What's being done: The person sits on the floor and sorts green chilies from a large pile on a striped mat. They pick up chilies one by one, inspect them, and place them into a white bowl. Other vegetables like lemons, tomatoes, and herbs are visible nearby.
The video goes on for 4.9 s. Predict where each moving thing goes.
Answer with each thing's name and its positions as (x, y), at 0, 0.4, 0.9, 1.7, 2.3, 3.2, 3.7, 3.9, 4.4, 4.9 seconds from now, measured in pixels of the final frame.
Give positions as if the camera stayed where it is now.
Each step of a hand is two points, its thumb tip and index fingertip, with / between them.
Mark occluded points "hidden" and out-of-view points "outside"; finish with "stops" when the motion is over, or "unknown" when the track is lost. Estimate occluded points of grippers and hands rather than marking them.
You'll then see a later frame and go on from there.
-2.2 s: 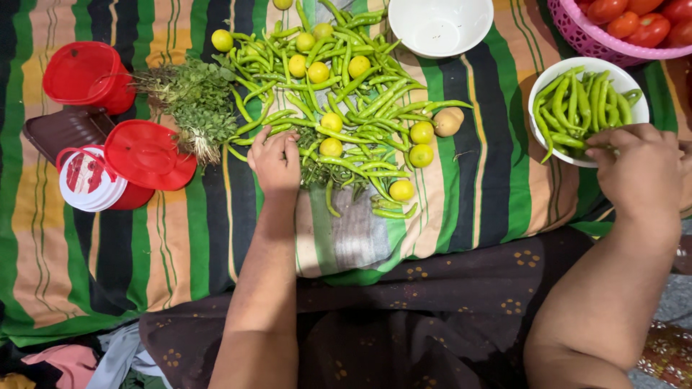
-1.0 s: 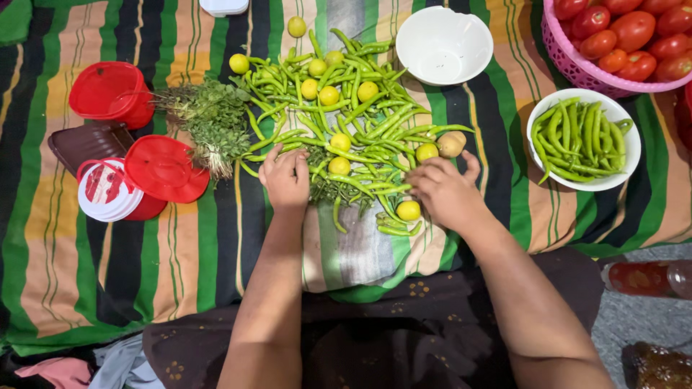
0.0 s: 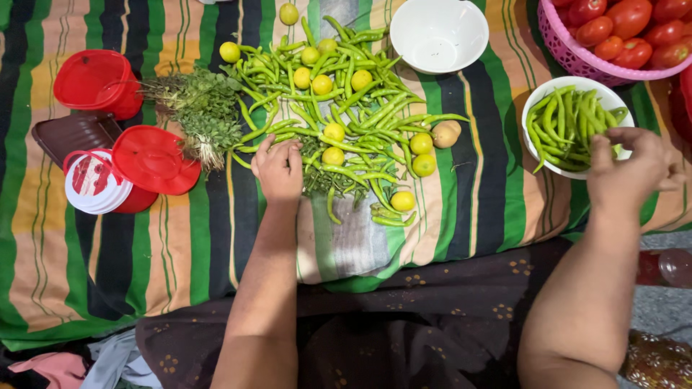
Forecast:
long green chili: (605, 148) (591, 148) hidden hidden hidden hidden hidden hidden hidden hidden
short thick green chili: hidden hidden hidden (379, 178) (406, 155) (673, 116) (644, 115) (627, 113) (619, 113) hidden
right hand: (598, 149)/(611, 145) (583, 147)/(587, 146) (532, 142)/(531, 135) (391, 187)/(391, 176) (422, 164)/(427, 158) (675, 137)/(673, 142) (658, 130)/(664, 135) (641, 128)/(655, 127) (628, 130)/(634, 125) (630, 124)/(648, 111)

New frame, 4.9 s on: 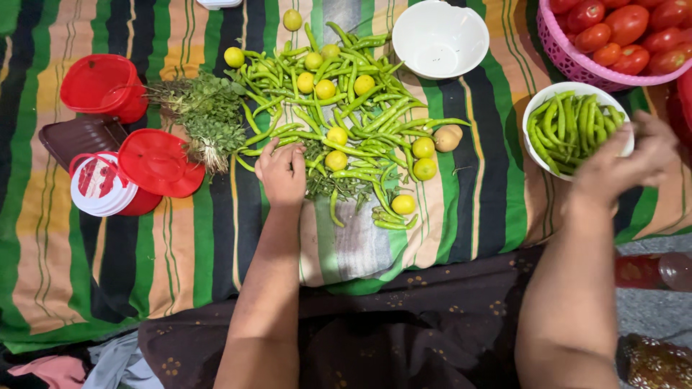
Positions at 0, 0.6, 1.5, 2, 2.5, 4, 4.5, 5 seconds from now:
slender green chili: hidden hidden (575, 95) (583, 115) (570, 112) hidden hidden hidden
slender green chili: hidden hidden hidden hidden hidden (396, 159) (513, 116) (561, 128)
right hand: (626, 130)/(643, 117) (398, 157)/(402, 139) (566, 116)/(577, 108) (561, 142)/(580, 131) (564, 131)/(566, 128) (411, 181)/(404, 175) (537, 127)/(540, 123) (559, 149)/(562, 148)

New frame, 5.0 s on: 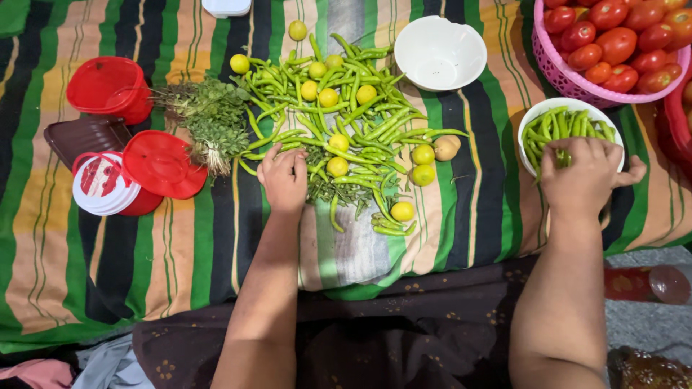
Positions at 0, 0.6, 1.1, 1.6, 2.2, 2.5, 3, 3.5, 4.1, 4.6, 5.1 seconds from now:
curved green chili: (382, 205) (382, 205) (378, 200) (392, 183) (569, 156) hidden hidden hidden hidden hidden hidden
thin bent green chili: (536, 169) (536, 169) (536, 169) (536, 169) (536, 169) (536, 169) (536, 169) (564, 175) (556, 176) hidden hidden
right hand: (555, 163)/(557, 162) (506, 155)/(507, 155) (377, 214)/(385, 202) (400, 195)/(403, 193) (565, 167)/(570, 165) (583, 181)/(590, 179) (536, 190)/(562, 175) (568, 182)/(570, 179) (565, 182)/(578, 179) (565, 181)/(572, 185) (571, 179)/(577, 185)

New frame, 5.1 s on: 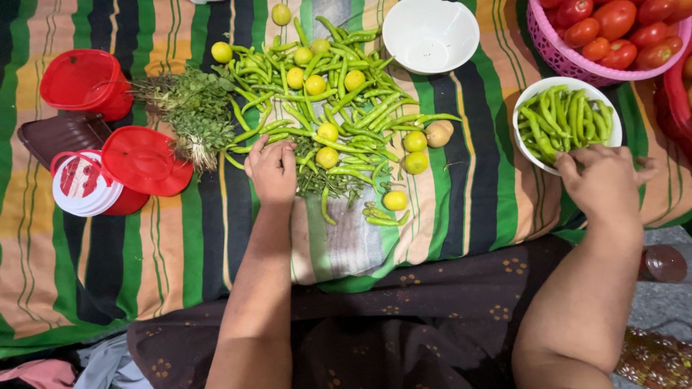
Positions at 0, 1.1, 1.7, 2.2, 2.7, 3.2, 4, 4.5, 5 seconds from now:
small green chili: (383, 221) (383, 221) (380, 214) (568, 136) (529, 147) hidden hidden hidden hidden
large straight green chili: hidden hidden hidden hidden hidden hidden (370, 155) (409, 166) (599, 103)
left hand: (288, 149)/(293, 147) (288, 149)/(293, 147) (286, 149)/(290, 146) (287, 149)/(291, 147) (291, 148)/(288, 142) (338, 157)/(336, 137) (354, 163)/(356, 154) (396, 176)/(391, 163) (384, 180)/(385, 170)
right hand: (565, 161)/(572, 167) (498, 157)/(504, 146) (383, 225)/(382, 211) (557, 147)/(565, 138) (513, 144)/(518, 139) (497, 148)/(502, 143) (448, 165)/(451, 152) (439, 170)/(439, 161) (612, 152)/(623, 145)

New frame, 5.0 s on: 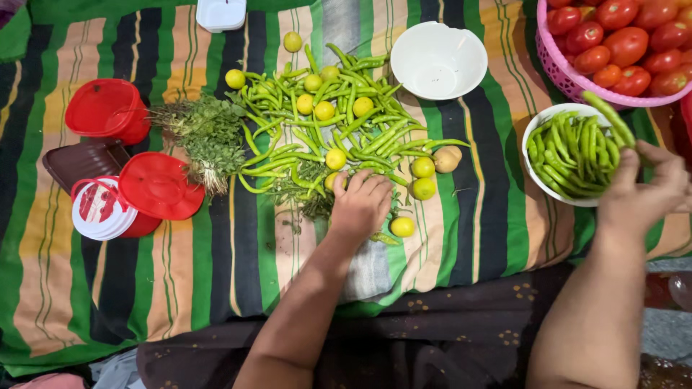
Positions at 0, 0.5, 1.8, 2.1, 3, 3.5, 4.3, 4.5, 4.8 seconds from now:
large straight green chili: (610, 117) (589, 134) hidden hidden hidden hidden hidden hidden hidden
long thick green chili: hidden hidden hidden hidden (435, 165) (509, 148) (598, 127) (599, 124) (599, 121)
left hand: (389, 194)/(390, 184) (390, 194)/(389, 184) (301, 163)/(306, 150) (312, 161)/(308, 152) (357, 176)/(357, 170) (321, 166)/(314, 155) stops
right hand: (625, 166)/(636, 160) (609, 175)/(619, 172) (484, 162)/(487, 164) (447, 172)/(449, 168) (465, 167)/(480, 172) (628, 168)/(626, 170) (626, 152)/(613, 150) (633, 150)/(618, 138) (630, 142)/(612, 133)

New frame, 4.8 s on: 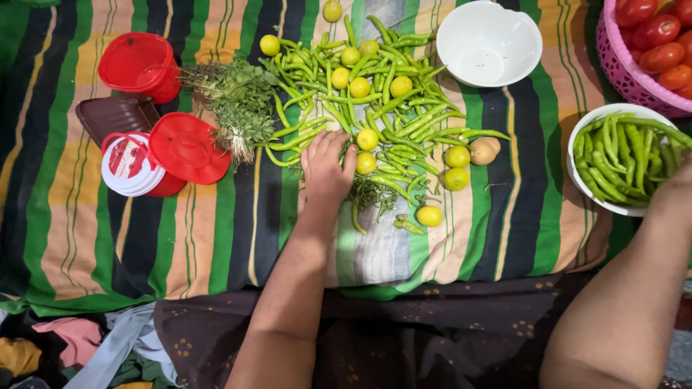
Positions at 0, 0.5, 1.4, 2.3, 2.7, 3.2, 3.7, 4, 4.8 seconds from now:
long thick green chili: (660, 128) (654, 128) (648, 143) hidden hidden hidden hidden hidden hidden
long pointed green chili: (486, 133) (486, 133) (486, 133) (486, 133) (486, 133) (486, 133) (486, 133) (468, 132) (644, 136)
right hand: outside/(672, 142) outside/(675, 156) (537, 162)/(539, 156) (419, 170)/(418, 160) (422, 168)/(420, 165) (433, 162)/(436, 155) (437, 163)/(436, 158) (496, 145)/(496, 144) (635, 169)/(643, 165)

